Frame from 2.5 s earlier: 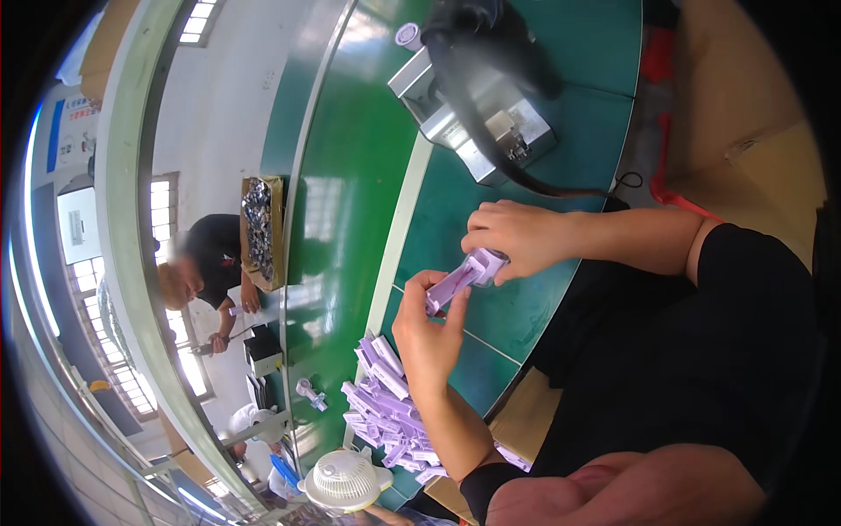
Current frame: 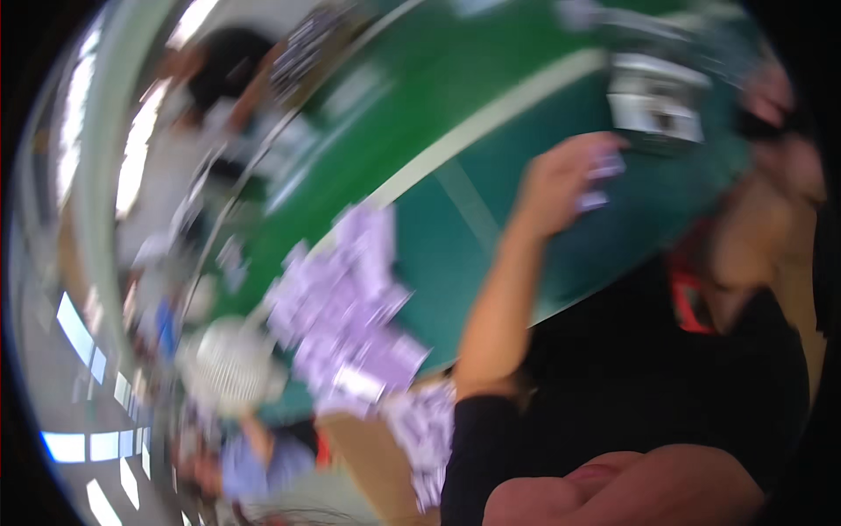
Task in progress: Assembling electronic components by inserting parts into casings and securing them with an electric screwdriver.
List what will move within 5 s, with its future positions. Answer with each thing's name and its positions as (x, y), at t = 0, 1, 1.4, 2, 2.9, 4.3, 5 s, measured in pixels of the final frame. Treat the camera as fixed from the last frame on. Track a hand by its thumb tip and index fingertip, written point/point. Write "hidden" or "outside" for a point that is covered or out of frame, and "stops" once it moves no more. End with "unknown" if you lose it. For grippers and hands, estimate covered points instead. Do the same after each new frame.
black electric screwdriver: hidden hidden (762, 75) outside (688, 51) hidden (787, 115)
purple mini fan assembly: (601, 178) (669, 182) (675, 185) (686, 186) (645, 184) (523, 119) (472, 45)
left hand: (589, 149)/(612, 146) (585, 148)/(610, 142) (588, 147)/(612, 143) (578, 149)/(603, 159) (587, 161)/(605, 160) (532, 141)/(498, 116) (497, 69)/(448, 50)

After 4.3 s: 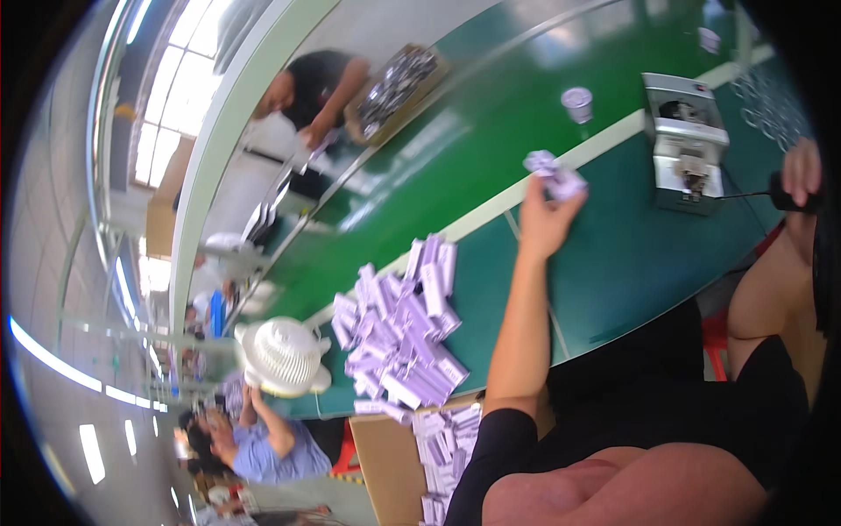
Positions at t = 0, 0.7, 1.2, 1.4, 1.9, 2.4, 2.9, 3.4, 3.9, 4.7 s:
black electric screwdriver: (796, 192) (797, 147) (770, 155) stops
purple mini fan assembly: (556, 176) (519, 116) (519, 116) (519, 116) (519, 116) (519, 116) (519, 116) hidden hidden hidden
round purple fan head with wire: (577, 103) (577, 103) (586, 140) (608, 204) (626, 239) (630, 252) (635, 244) (641, 257) stops
purple fan handle casing: hidden hidden hidden hidden (428, 287) (511, 261) (553, 254) (589, 251) (607, 260) (605, 248)
left hand: (578, 195)/(552, 171) (555, 127)/(514, 107) (591, 156)/(569, 128) (603, 226)/(597, 185) (448, 296)/(421, 279) (513, 273)/(501, 249) (560, 268)/(546, 240) (597, 266)/(579, 235) (611, 275)/(601, 240) (606, 262)/(600, 229)

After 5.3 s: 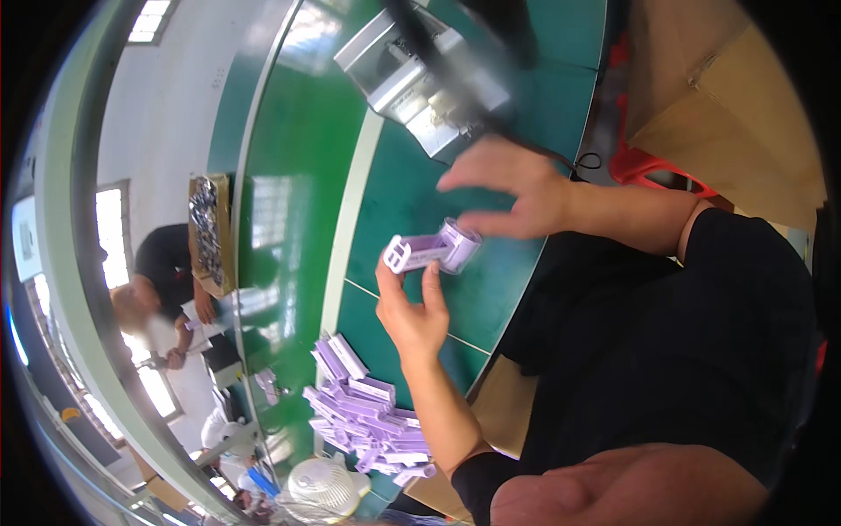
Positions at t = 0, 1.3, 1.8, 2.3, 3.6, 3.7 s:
black electric screwdriver: (506, 26) (365, 27) (225, 201) (212, 206) (234, 226) (290, 208)
round purple fan head with wire: (459, 246) (439, 283) (449, 274) (447, 273) stops
purple fan handle casing: (417, 251) (423, 250) (432, 243) (426, 255) (424, 264) (431, 248)
left hand: (430, 260)/(394, 235) (403, 220)/(418, 190) (407, 216)/(421, 190) (400, 232)/(423, 211) (413, 236)/(426, 224) (419, 222)/(436, 208)
right hand: (481, 211)/(462, 178) (340, 94)/(306, 21) unknown

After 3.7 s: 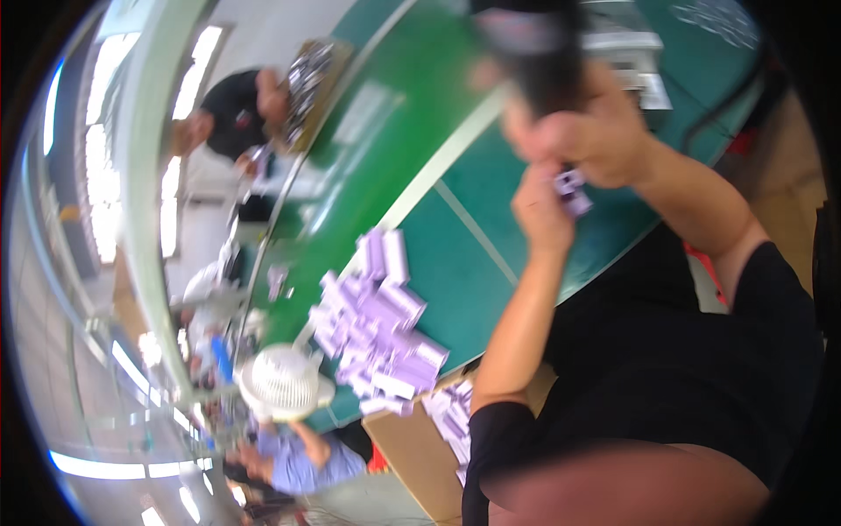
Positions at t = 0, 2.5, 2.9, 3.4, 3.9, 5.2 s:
black electric screwdriver: (541, 53) hidden hidden (701, 42) stops
round purple fan head with wire: (577, 204) (394, 150) (353, 152) stops
purple fan handle casing: (568, 184) (367, 125) (341, 140) stops
round purple fan head with wire: (494, 21) (494, 21) (494, 21) (494, 21) (494, 21) (507, 193)
left hand: (541, 167)/(557, 166) (416, 130)/(383, 142) (429, 138)/(392, 130) (428, 150)/(414, 141) (464, 102)/(418, 92) (538, 204)/(516, 155)
right hand: (524, 135)/(477, 89) (667, 131)/(670, 109) (605, 186)/(599, 171) (598, 203)/(599, 192) (602, 185)/(599, 178) (595, 196)/(585, 170)

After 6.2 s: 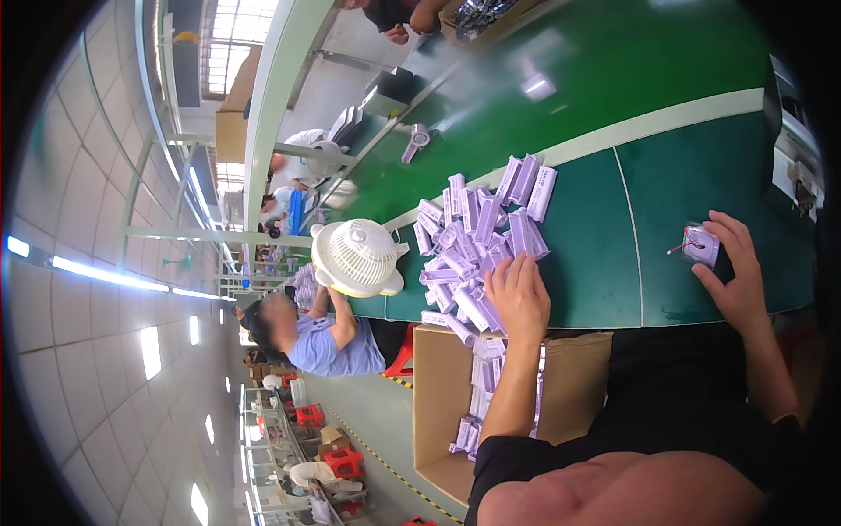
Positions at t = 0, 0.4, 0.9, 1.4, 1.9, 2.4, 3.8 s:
round purple fan head with wire: (702, 245) (713, 242) (742, 239) (753, 244) (749, 242) (760, 251) (738, 257)
purple fan handle casing: hidden (602, 240) (594, 240) (631, 231) (639, 231) (656, 234) (722, 217)
left hand: (536, 268)/(532, 255) (580, 268)/(576, 236) (603, 258)/(595, 238) (636, 235)/(632, 216) (645, 233)/(639, 213) (671, 255)/(648, 208) (718, 220)/(721, 200)
right hand: (709, 269)/(713, 225) (699, 258)/(701, 244) (689, 257)/(693, 250) (686, 257)/(692, 252) (683, 260)/(690, 259) (692, 269)/(701, 254) unknown

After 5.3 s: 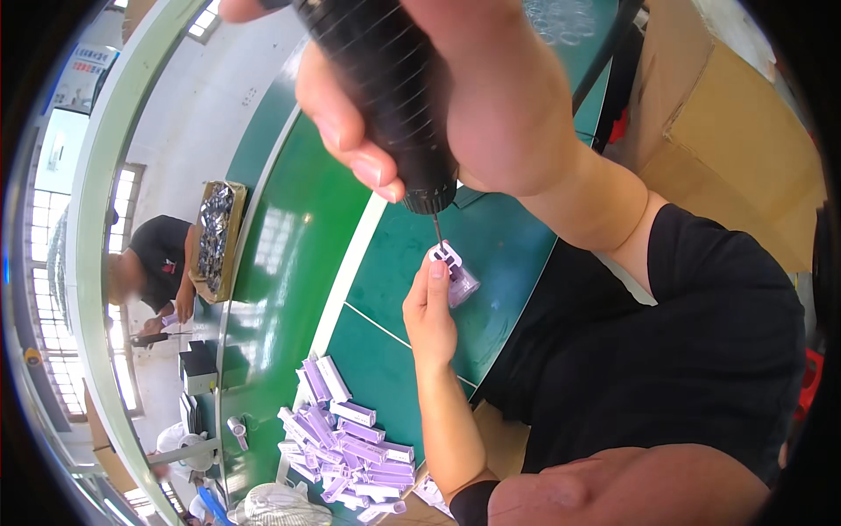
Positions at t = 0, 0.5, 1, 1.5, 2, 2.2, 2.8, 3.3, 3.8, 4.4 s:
black electric screwdriver: (388, 85) (272, 166) (298, 200) (300, 238) (420, 220) (511, 73) (537, 71) stops
round purple fan head with wire: (460, 287) (457, 288) (456, 289) (461, 291) (460, 288) (449, 287) (449, 288) (438, 281) (439, 284) (329, 249)
purple fan handle casing: (447, 263) (443, 278) (447, 270) (451, 260) (455, 251) (453, 256) (436, 248) (433, 242) (430, 244) (303, 229)
left hand: (435, 263)/(439, 247) (424, 274)/(435, 255) (420, 284)/(427, 265) (417, 288)/(424, 268) (438, 263)/(445, 252) (473, 266)/(456, 248) (461, 296)/(421, 276) (459, 290)/(413, 278) (461, 288)/(413, 277) (327, 237)/(306, 249)
right hand: outside/(271, 50) (316, 224)/(301, 232) (342, 252)/(317, 246) (349, 284)/(309, 252) (443, 11)/(305, 89) outside (556, 50)/(548, 16) (566, 124)/(576, 122) (530, 205)/(531, 206) (515, 214)/(513, 211)

